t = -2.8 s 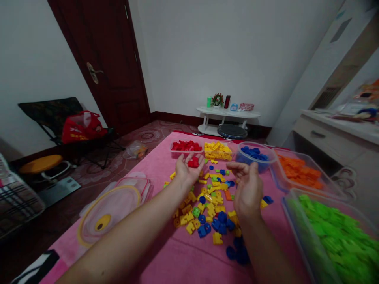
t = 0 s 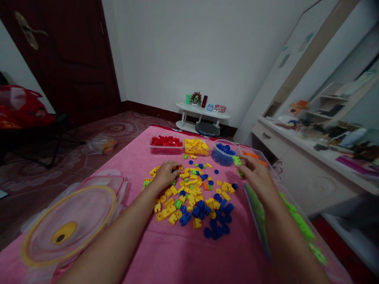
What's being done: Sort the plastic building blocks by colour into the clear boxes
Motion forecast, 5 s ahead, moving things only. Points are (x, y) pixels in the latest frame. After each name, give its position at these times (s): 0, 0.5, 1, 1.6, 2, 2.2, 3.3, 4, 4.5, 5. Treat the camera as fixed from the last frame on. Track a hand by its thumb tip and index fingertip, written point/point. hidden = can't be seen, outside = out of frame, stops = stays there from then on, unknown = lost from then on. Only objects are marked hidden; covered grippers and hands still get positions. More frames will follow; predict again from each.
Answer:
handful of yellow blocks: hidden hidden hidden hidden hidden (186, 177) (187, 178) (201, 145) hidden hidden
left hand: (179, 172)/(182, 167) (180, 172)/(183, 167) (180, 172)/(183, 166) (177, 181)/(181, 178) (180, 181)/(186, 175) (182, 181)/(188, 179) (189, 167)/(196, 168) (205, 132)/(204, 136) (201, 149)/(198, 144) (193, 153)/(194, 149)
right hand: (236, 166)/(235, 157) (256, 188)/(252, 178) (219, 190)/(218, 178) (210, 179)/(205, 177) (204, 184)/(200, 179) (207, 173)/(204, 172) (207, 162)/(204, 163) (216, 163)/(211, 167) (215, 163)/(211, 166) (208, 168)/(205, 168)

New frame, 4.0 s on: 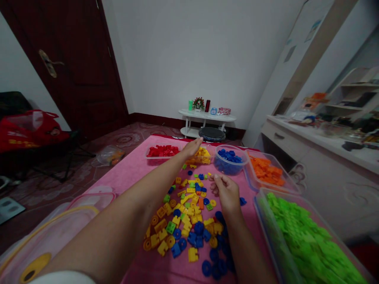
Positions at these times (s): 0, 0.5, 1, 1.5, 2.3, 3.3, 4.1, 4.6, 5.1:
left hand: (203, 139)/(203, 142) (200, 158)/(197, 152) (190, 164)/(191, 159) (153, 256)/(164, 217) (186, 198)/(187, 195) (181, 182)/(182, 181) (179, 178)/(190, 182) stops
right hand: (215, 174)/(211, 179) (214, 174)/(210, 178) (206, 180)/(203, 180) (197, 209)/(192, 193) (199, 214)/(195, 196) (192, 217)/(183, 207) (189, 192)/(186, 182) (194, 189)/(186, 184) (192, 194)/(188, 190)

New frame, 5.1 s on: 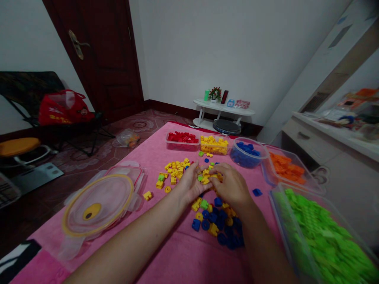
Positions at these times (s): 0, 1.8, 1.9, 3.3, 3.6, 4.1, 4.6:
handful of yellow blocks: (205, 177) hidden (207, 140) hidden hidden hidden hidden
right hand: (212, 177)/(208, 174) (252, 158)/(248, 159) (254, 157)/(250, 158) (227, 192)/(221, 184) (230, 190)/(224, 183) (233, 192)/(227, 185) (237, 196)/(234, 187)

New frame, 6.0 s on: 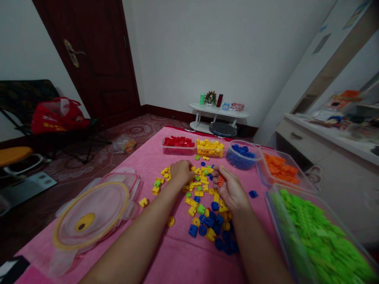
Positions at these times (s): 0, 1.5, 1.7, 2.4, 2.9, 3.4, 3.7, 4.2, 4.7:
flat orange block: (220, 181) hidden (235, 173) hidden hidden hidden hidden hidden hidden
left hand: (191, 172)/(191, 167) (183, 128)/(184, 129) (195, 140)/(196, 137) (210, 188)/(212, 180) (216, 208)/(222, 202) (206, 189)/(208, 187) (201, 210)/(205, 210) (206, 209)/(211, 211) (205, 207)/(213, 208)

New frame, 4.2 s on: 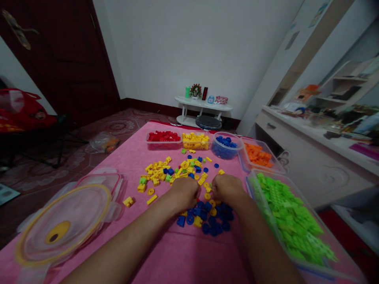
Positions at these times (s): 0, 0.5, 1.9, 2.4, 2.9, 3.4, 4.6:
left hand: (193, 199)/(198, 200) (192, 198)/(200, 197) (179, 125)/(179, 124) (168, 180)/(169, 167) (180, 167)/(183, 162) (174, 176)/(180, 176) (184, 171)/(189, 168)
right hand: (217, 195)/(218, 194) (209, 169)/(209, 169) (216, 159)/(214, 158) (198, 181)/(188, 165) (200, 176)/(193, 177) (195, 178)/(189, 171) (206, 184)/(198, 172)

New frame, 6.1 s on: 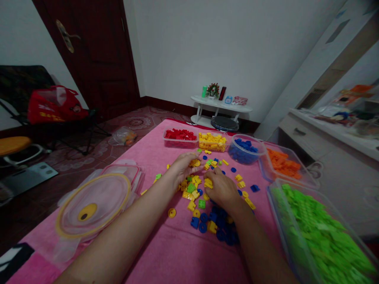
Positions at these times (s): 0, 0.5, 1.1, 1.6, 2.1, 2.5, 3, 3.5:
handful of yellow blocks: (194, 181) (205, 175) (208, 129) hidden hidden hidden hidden hidden
left hand: (200, 156)/(201, 154) (208, 160)/(215, 166) (213, 116)/(214, 120) (207, 150)/(207, 148) (202, 200)/(206, 183) (210, 179)/(214, 173) (204, 177)/(209, 176) (202, 176)/(208, 179)
right hand: (210, 185)/(205, 178) (211, 170)/(210, 160) (251, 155)/(247, 155) (246, 158)/(241, 158) (232, 186)/(229, 180) (219, 181)/(213, 174) (217, 193)/(211, 187) (225, 136)/(228, 133)

